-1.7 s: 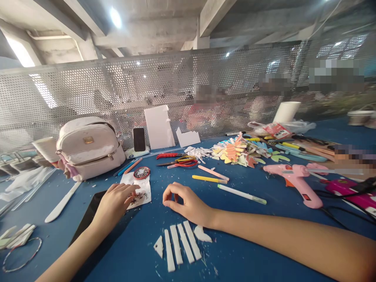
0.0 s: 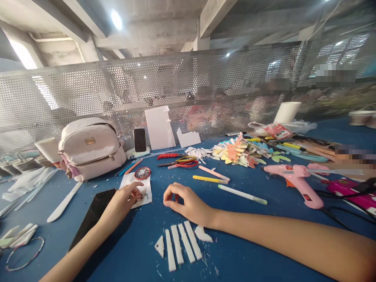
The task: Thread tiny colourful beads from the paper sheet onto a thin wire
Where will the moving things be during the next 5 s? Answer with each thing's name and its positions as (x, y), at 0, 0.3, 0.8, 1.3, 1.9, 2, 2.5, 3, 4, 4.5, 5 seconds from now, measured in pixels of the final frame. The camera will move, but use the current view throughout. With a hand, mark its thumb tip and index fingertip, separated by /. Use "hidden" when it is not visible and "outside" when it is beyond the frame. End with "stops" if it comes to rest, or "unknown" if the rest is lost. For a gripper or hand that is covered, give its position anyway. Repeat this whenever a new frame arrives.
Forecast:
tiny bead: hidden hidden (149, 201) (159, 209) stops
left hand: (138, 194)/(144, 187) (137, 192)/(141, 183) (149, 199)/(148, 186) (158, 208)/(157, 192) (158, 209)/(158, 194) (158, 209)/(157, 194) (159, 207)/(157, 194) (160, 207)/(158, 194) (159, 206)/(157, 195) (156, 208)/(157, 196) (156, 211)/(157, 198)
right hand: (165, 201)/(167, 205) (165, 201)/(167, 205) (166, 203)/(167, 206) (168, 207)/(170, 209) (169, 206)/(171, 208) (169, 206)/(171, 208) (170, 205)/(171, 207) (170, 204)/(171, 207) (170, 206)/(171, 209) (168, 213)/(169, 212) (167, 212)/(169, 212)

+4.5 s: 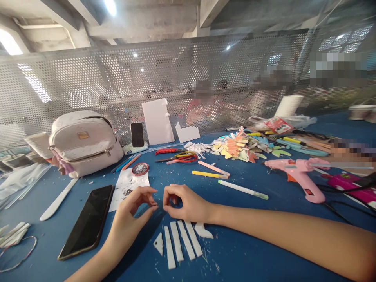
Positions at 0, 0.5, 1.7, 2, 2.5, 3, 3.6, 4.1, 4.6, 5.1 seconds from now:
right hand: (167, 209)/(169, 209) (166, 209)/(168, 209) (169, 203)/(171, 205) (170, 203)/(172, 205) (171, 202)/(173, 205) (172, 202)/(174, 205) (171, 199)/(174, 205) stops

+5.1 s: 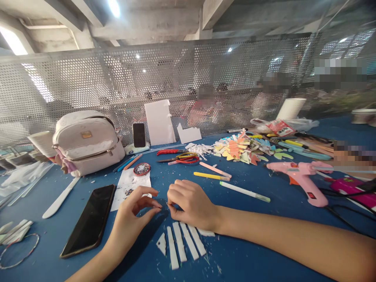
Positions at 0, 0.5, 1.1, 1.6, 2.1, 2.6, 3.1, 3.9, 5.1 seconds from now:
thin wire: (165, 205) (165, 208) (164, 210) (166, 204) (164, 203) (164, 208) (164, 209) (164, 214) (166, 210)
left hand: (158, 208)/(157, 196) (157, 207)/(159, 198) (158, 209)/(164, 204) (156, 207)/(162, 197) (154, 203)/(152, 189) (155, 209)/(151, 194) (155, 210)/(152, 197) (154, 211)/(155, 200) (154, 211)/(155, 199)
right hand: (172, 200)/(174, 206) (172, 207)/(172, 210) (169, 212)/(171, 211) (166, 200)/(171, 201) (163, 199)/(167, 201) (169, 207)/(172, 209) (172, 207)/(175, 210) (171, 210)/(172, 214) (174, 206)/(176, 210)

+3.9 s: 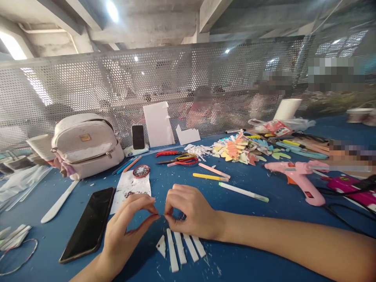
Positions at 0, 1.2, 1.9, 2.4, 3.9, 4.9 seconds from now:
right hand: (170, 212)/(171, 215) (173, 207)/(175, 212) (173, 207)/(175, 212) (172, 206)/(174, 211) (171, 203)/(175, 212) (169, 205)/(175, 209)

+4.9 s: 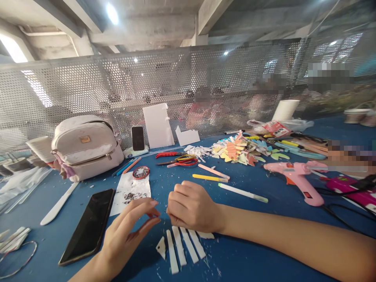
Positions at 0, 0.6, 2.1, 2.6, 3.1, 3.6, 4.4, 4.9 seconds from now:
thin wire: (166, 214) (165, 217) (168, 197) (178, 176) (175, 183) (171, 188) stops
left hand: (153, 218)/(156, 203) (154, 220)/(160, 207) (162, 188)/(162, 192) (174, 167)/(176, 173) (153, 176)/(156, 177) (139, 191)/(138, 193) (139, 189)/(137, 193) (141, 186)/(136, 188)
right hand: (168, 206)/(175, 210) (167, 210)/(172, 214) (170, 185)/(167, 195) (179, 176)/(176, 172) (175, 178)/(176, 184) (172, 184)/(173, 188) stops

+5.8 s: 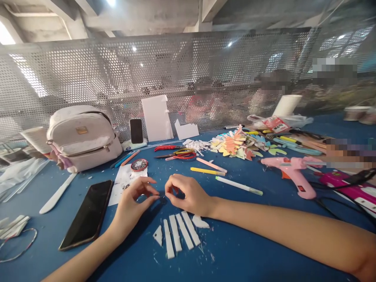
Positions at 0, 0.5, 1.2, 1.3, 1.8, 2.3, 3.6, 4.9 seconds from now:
left hand: (157, 195)/(154, 184) (157, 195)/(155, 185) (157, 195)/(159, 185) (157, 196)/(160, 185) (157, 198)/(162, 187) stops

